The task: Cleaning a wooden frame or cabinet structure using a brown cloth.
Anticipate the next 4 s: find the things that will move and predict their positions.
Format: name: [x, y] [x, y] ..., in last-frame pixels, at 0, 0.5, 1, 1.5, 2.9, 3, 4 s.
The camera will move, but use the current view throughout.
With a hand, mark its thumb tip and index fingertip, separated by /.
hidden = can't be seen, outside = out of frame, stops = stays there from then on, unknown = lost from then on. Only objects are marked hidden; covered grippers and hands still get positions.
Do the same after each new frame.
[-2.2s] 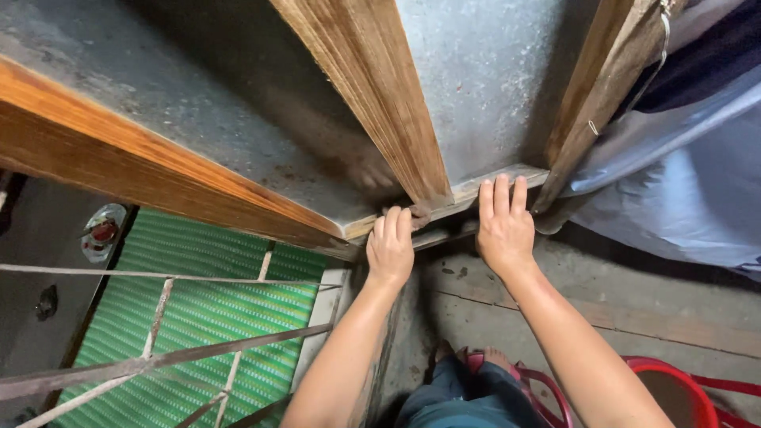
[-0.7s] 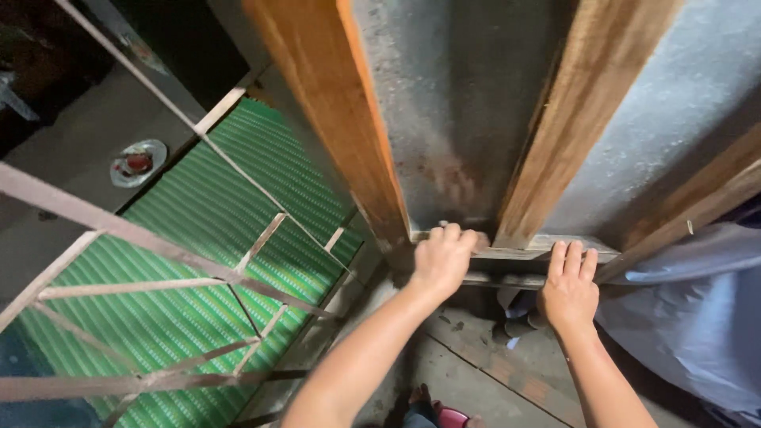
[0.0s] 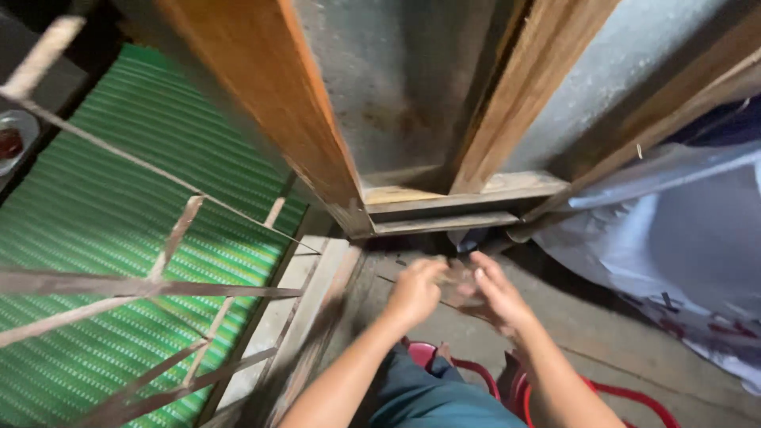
brown cloth: [458, 279] [502, 240] [491, 222] [480, 228] [469, 219] [451, 224] [527, 211]
left hand: [429, 284]/[441, 267] [410, 270]/[401, 244] [395, 278]/[394, 245] [392, 272]/[397, 243] [437, 212]/[451, 194] stops
right hand: [476, 270]/[472, 258] [492, 241]/[520, 232] [488, 227]/[504, 213] [486, 238]/[486, 217] [444, 218]/[451, 213] [424, 223]/[427, 217] [522, 212]/[532, 203]

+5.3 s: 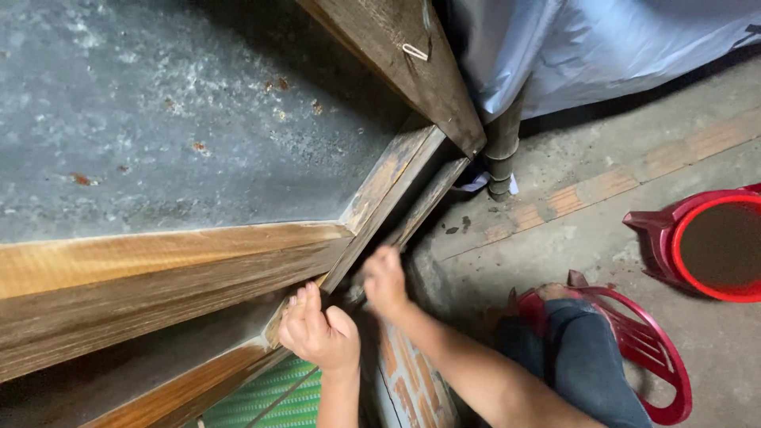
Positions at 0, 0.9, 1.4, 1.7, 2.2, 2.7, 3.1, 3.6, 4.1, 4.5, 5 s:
brown cloth: [360, 285] [395, 228] [355, 295] [444, 173] [443, 179] [470, 196] [426, 232] [394, 309] [406, 185] [380, 230] [87, 90]
left hand: [318, 307]/[310, 285] [321, 309]/[311, 287] [323, 310]/[313, 288] [320, 311]/[310, 286] [316, 309]/[304, 284] [318, 309]/[304, 285] [325, 307]/[309, 281] [326, 311]/[312, 286] [343, 311]/[317, 284] [348, 317]/[325, 285] [135, 279]/[67, 241]
right hand: [373, 273]/[369, 268] [369, 234]/[379, 214] [366, 303]/[359, 284] [435, 190]/[433, 168] [443, 190]/[441, 173] [475, 210]/[471, 198] [421, 239]/[425, 227] [390, 311]/[389, 303] [408, 202]/[394, 185] [393, 230]/[384, 220] [223, 163]/[86, 121]

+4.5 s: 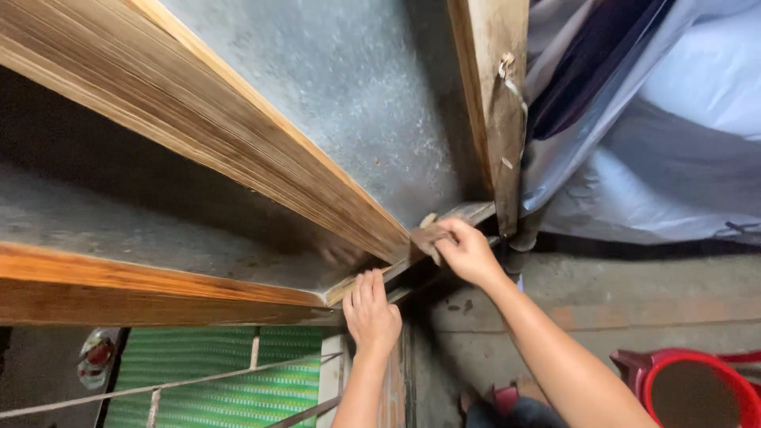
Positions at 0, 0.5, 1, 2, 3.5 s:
brown cloth: [429, 237] [410, 94] [414, 177] hidden [453, 219]
left hand: [384, 301]/[375, 270] [348, 184]/[336, 154] [350, 186]/[341, 164] [332, 189]/[324, 186] [387, 198]/[370, 194]
right hand: [439, 238]/[434, 230] [427, 136]/[419, 103] [405, 206]/[386, 192] outside [442, 227]/[441, 227]

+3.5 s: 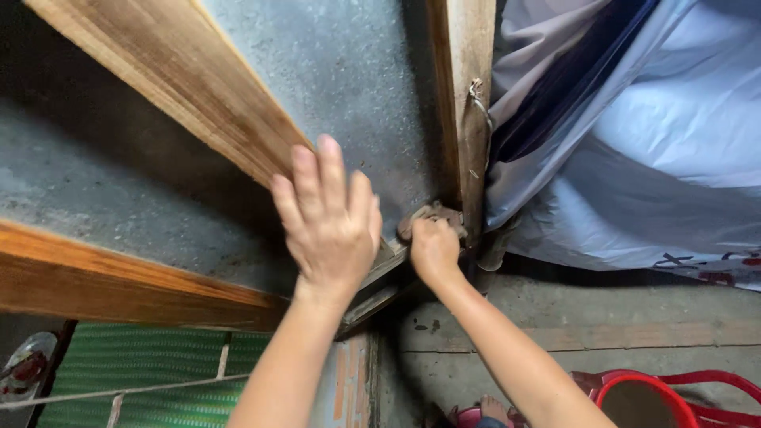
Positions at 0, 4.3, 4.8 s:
brown cloth: [433, 221] hidden [296, 66]
left hand: [369, 187]/[353, 183] [252, 78]/[218, 92] [234, 102]/[214, 60]

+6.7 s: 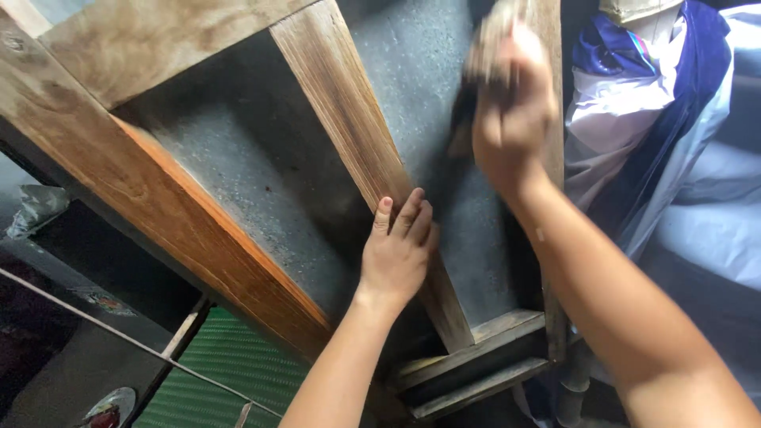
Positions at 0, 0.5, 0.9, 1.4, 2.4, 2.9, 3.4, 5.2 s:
brown cloth: [493, 53] [373, 43] [414, 95] [458, 243] [467, 86] [527, 50] hidden [450, 127]
left hand: [427, 238]/[428, 224] [430, 245]/[430, 224] [403, 235]/[410, 215] [422, 242]/[425, 226] [455, 284]/[451, 274] [449, 283]/[446, 269] stops
right hand: [492, 78]/[498, 54] [390, 46]/[382, 9] [420, 132]/[403, 93] [464, 268]/[452, 246] [432, 130]/[432, 96] [437, 38]/[430, 31] unknown

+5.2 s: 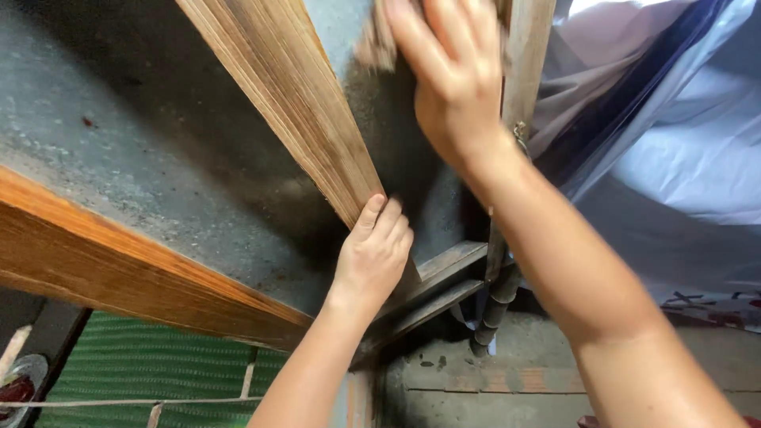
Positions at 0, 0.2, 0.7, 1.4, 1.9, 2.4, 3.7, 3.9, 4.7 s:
brown cloth: [386, 38] [441, 141] [576, 8] outside [540, 119] [499, 167] [517, 173] [499, 228] [585, 181]
wooden-framed shutter with metal panels: [297, 101] [297, 101] [297, 101] [297, 101] [297, 101] [297, 101] [297, 101] [316, 162] [301, 246]
metal wire hook: [522, 143] [522, 143] [522, 143] [522, 143] [522, 143] [522, 143] [508, 137] [499, 134] [497, 236]
left hand: [401, 242]/[399, 225] [401, 242]/[397, 221] [401, 242]/[398, 226] [398, 245]/[393, 225] [400, 239]/[394, 228] [406, 225]/[395, 226] [509, 180]/[507, 154] [492, 179]/[494, 158] [486, 273]/[503, 249]
right hand: [420, 75]/[403, 42] [429, 171]/[419, 153] [583, 64]/[583, 42] [496, 6]/outside [538, 157]/[526, 143] [483, 203]/[485, 178] [501, 206]/[514, 179] [487, 249]/[491, 227] [584, 222]/[594, 190]

